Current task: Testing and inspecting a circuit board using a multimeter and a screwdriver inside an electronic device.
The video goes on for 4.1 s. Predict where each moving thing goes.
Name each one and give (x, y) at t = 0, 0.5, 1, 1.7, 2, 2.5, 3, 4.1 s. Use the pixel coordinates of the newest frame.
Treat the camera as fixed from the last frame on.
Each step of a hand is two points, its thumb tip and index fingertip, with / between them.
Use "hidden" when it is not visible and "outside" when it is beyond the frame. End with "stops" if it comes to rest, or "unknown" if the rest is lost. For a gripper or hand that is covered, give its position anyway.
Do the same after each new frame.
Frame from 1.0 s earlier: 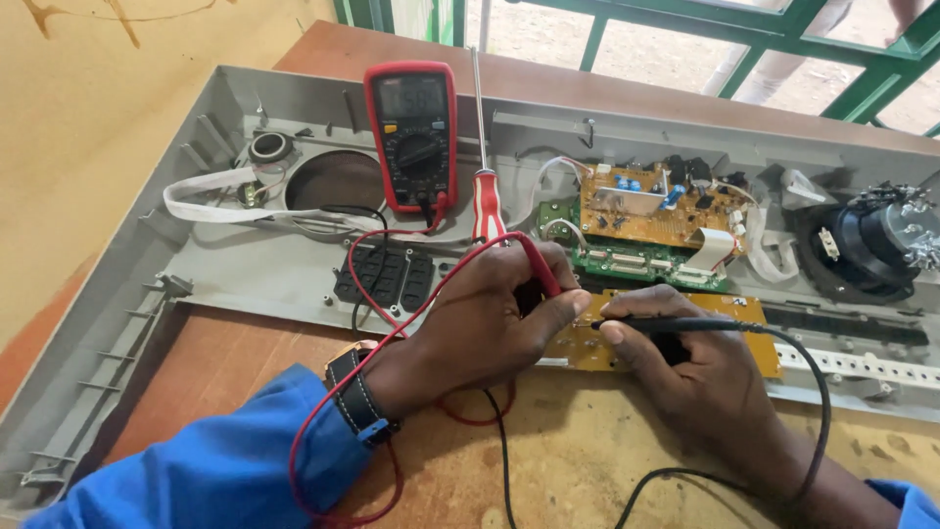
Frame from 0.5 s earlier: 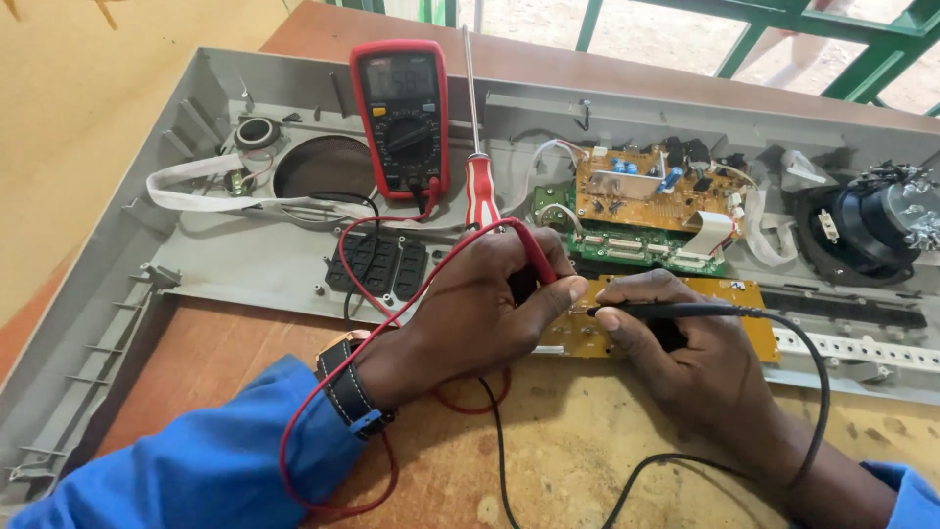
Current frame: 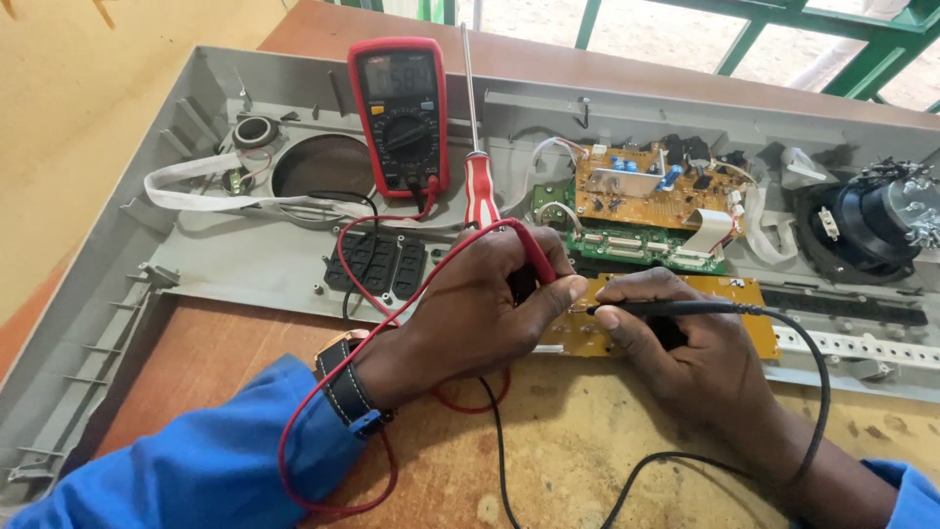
red multimeter probe: (539, 260) (530, 247) (523, 240) (508, 217) (389, 107) (389, 106) (276, 86) (307, 103)
black multimeter probe: (658, 309) (659, 308) (665, 309) (544, 264) (445, 184) (422, 189) (338, 143) hidden
long yellow circuit board: (654, 317) (654, 317) (654, 317) (654, 317) (639, 301) (776, 218) outside outside
left hand: (582, 284)/(550, 295) (576, 267)/(551, 284) (572, 255)/(552, 274) (556, 236)/(552, 246) (426, 104)/(433, 168) (429, 93)/(429, 160) (283, 42)/(328, 89) (229, 22)/(298, 71)
right hand: (607, 315)/(606, 298) (610, 313)/(607, 299) (625, 308)/(609, 292) (581, 369)/(616, 279) (604, 332)/(601, 297) (847, 248)/(819, 217) outside (607, 238)/(606, 221)

